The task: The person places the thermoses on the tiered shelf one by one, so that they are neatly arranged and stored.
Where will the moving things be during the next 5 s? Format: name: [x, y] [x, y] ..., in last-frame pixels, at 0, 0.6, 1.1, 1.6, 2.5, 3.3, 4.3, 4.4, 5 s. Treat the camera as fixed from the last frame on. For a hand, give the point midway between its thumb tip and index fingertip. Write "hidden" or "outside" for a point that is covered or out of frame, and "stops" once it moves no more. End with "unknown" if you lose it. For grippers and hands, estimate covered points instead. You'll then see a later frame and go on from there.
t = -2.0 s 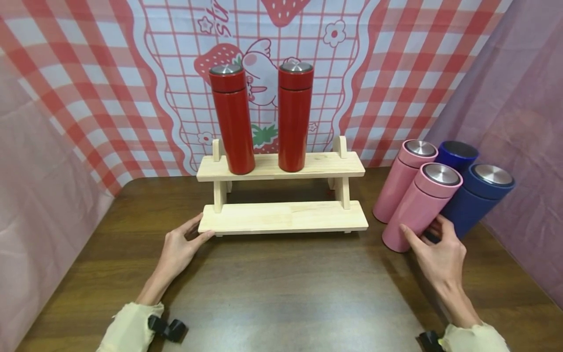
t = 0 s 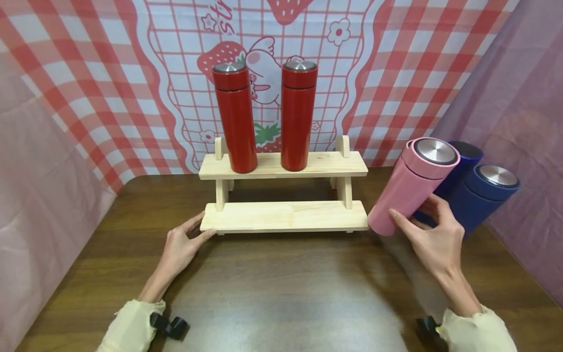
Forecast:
pink thermos with steel top: [411, 188] [399, 168] [389, 155] [380, 142] [374, 129] [359, 118] [346, 117] stops
right hand: [408, 204] [396, 186] [386, 172] [378, 158] [373, 145] [360, 131] [351, 128] [351, 128] [366, 148]

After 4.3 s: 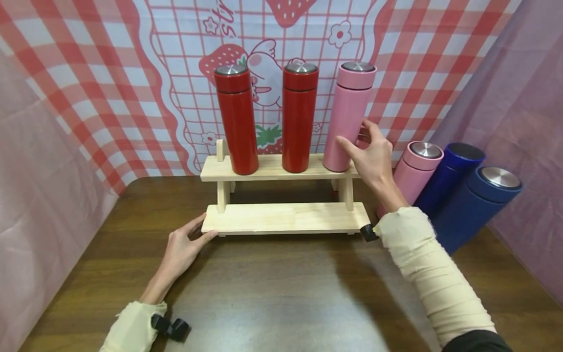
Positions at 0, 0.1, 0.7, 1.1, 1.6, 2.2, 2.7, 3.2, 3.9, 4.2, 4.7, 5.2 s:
right hand: [352, 129] [352, 129] [367, 149] [385, 172] [407, 197] [443, 224] [472, 231] [479, 226] [470, 221] stops

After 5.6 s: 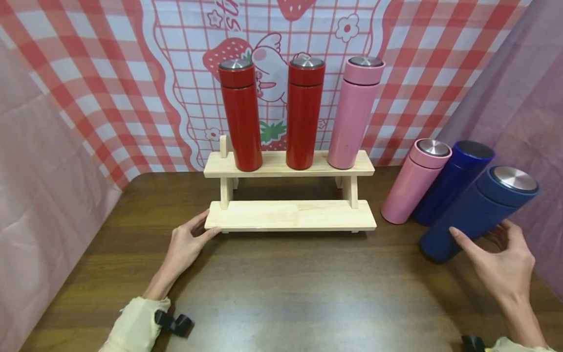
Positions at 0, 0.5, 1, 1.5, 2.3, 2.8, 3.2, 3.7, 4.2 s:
navy thermos with steel top: [477, 213] [467, 211] [444, 206] [415, 202] [373, 196] [349, 193] [333, 189] [314, 184] [298, 182]
right hand: [473, 221] [463, 221] [439, 219] [413, 216] [374, 210] [351, 207] [336, 202] [318, 197] [303, 193]

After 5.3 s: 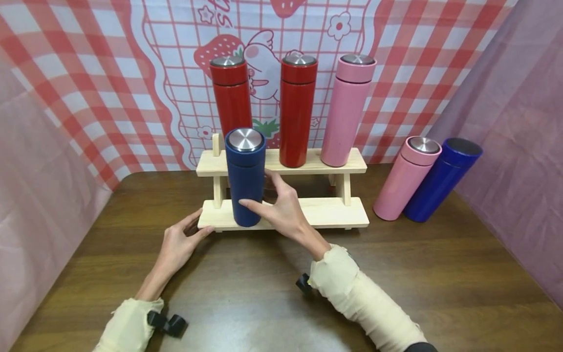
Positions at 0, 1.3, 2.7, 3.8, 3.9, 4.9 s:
navy thermos with steel top: [246, 178] [234, 177] stops
right hand: [255, 187] [247, 184] [335, 205] [420, 215] [431, 214] [447, 198]

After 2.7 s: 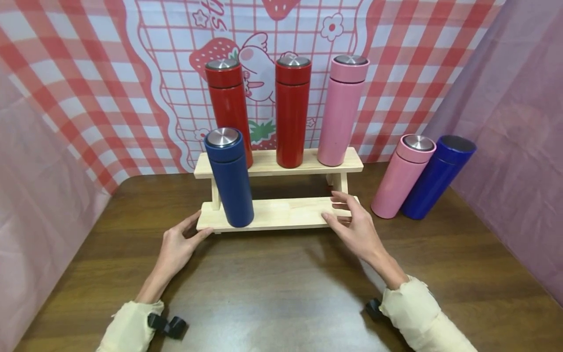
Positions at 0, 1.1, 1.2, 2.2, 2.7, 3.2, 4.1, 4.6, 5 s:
glossy royal blue thermos with black top: [437, 177] [437, 177] [437, 177] [437, 177] [437, 177] [437, 176] [438, 177] [443, 183] [451, 189]
right hand: [332, 204] [416, 212] [427, 211] [442, 195] [439, 189] [436, 186] [439, 186] [442, 193] [450, 200]

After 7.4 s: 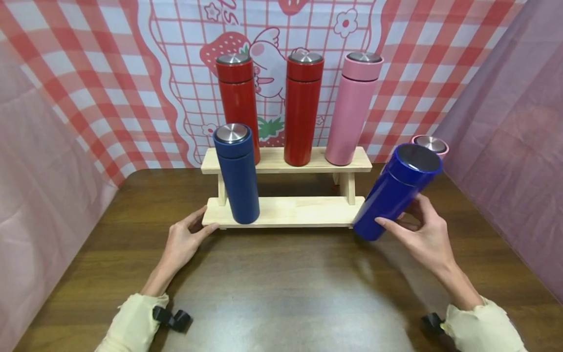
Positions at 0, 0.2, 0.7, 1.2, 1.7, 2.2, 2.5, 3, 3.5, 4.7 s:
glossy royal blue thermos with black top: [395, 192] [384, 190] [360, 185] [341, 181] [325, 178] [312, 176] stops
right hand: [393, 208] [383, 205] [361, 200] [343, 194] [328, 191] [317, 189] [313, 188] [314, 186] [339, 191] [401, 206]

